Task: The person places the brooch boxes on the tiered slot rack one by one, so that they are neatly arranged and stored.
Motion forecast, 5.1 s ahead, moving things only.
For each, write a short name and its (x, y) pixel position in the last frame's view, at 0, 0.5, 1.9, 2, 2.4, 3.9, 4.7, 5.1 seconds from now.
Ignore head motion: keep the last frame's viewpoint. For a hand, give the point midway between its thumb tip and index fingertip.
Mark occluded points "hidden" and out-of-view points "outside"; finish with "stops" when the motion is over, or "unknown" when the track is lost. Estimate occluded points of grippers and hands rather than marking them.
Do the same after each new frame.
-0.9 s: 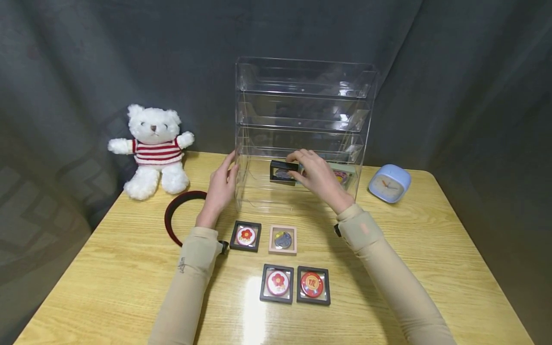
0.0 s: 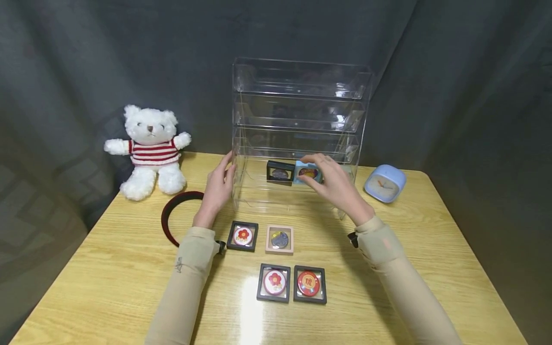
right hand: (304, 169) (317, 176) (329, 226) (328, 229) (324, 248) (317, 285) (316, 291) (317, 294)

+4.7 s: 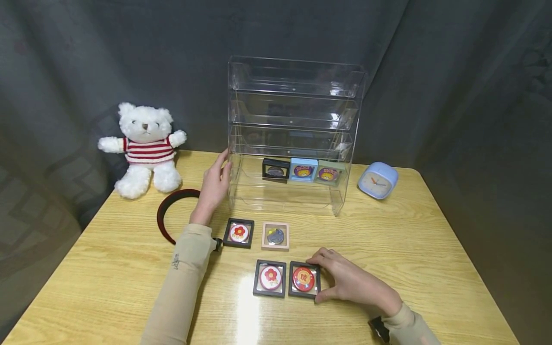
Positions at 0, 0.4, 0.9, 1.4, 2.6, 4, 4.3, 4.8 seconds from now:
black box with red and gold brooch: (304, 280) (304, 281) (305, 280) (305, 277) (293, 233) (276, 190) (271, 181) (264, 169)
right hand: (311, 286) (313, 288) (313, 282) (314, 269) (305, 227) (287, 186) (283, 177) (274, 161)

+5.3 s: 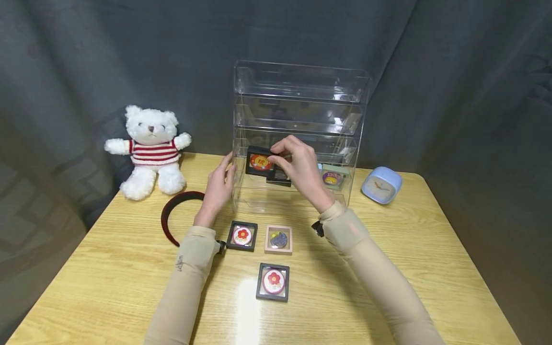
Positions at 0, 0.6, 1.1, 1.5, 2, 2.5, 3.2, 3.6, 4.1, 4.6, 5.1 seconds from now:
black box with red and gold brooch: (261, 162) (256, 156) (254, 158) (252, 164) (250, 170) stops
right hand: (271, 156) (264, 150) (261, 152) (258, 159) (256, 166) (257, 168) (261, 168) (265, 166) (275, 176) (286, 192) (292, 216)

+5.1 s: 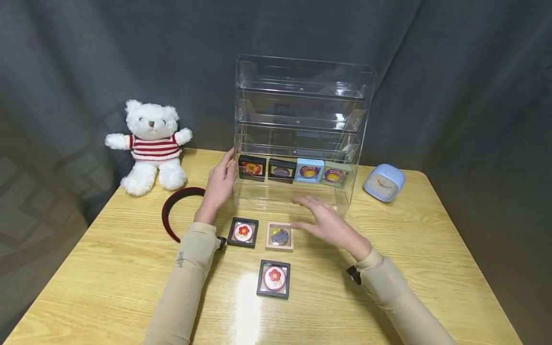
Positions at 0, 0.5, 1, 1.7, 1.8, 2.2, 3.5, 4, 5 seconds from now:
pink box with gray and yellow brooch: (279, 237) (279, 237) (279, 237) (280, 235) (280, 235) (280, 235) (285, 233) (293, 222) (322, 192)
right hand: (294, 213) (293, 230) (290, 238) (289, 237) (289, 237) (289, 238) (293, 226) (301, 216) (332, 188)

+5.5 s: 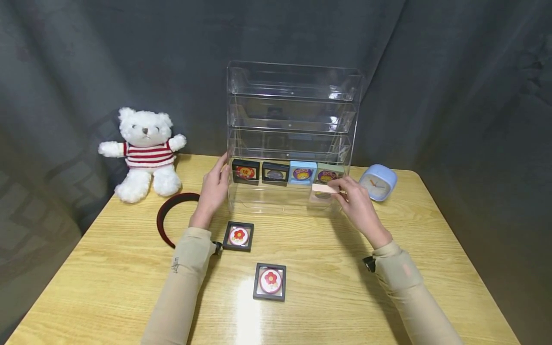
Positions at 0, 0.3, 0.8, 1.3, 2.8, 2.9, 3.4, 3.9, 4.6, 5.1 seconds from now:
right hand: (335, 190) (335, 191) (333, 196) (331, 198) (332, 200) (330, 202) (318, 212) (297, 240) (280, 276) (275, 286)

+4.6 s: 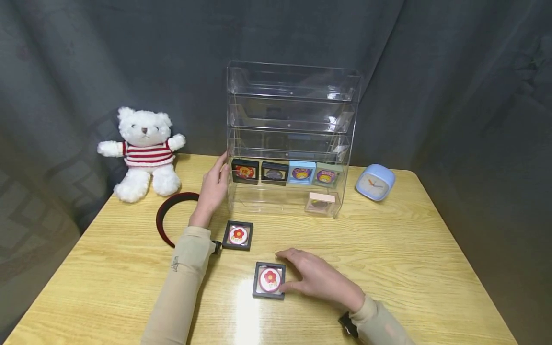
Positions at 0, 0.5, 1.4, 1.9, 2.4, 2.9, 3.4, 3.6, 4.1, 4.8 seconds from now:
black box with red flower brooch: (269, 280) (269, 280) (269, 280) (274, 277) (275, 276) (275, 263) (282, 241) (285, 231) (291, 210) (295, 196)
right hand: (280, 274) (275, 285) (275, 285) (279, 274) (282, 266) (283, 256) (291, 235) (295, 226) (301, 207) (304, 192)

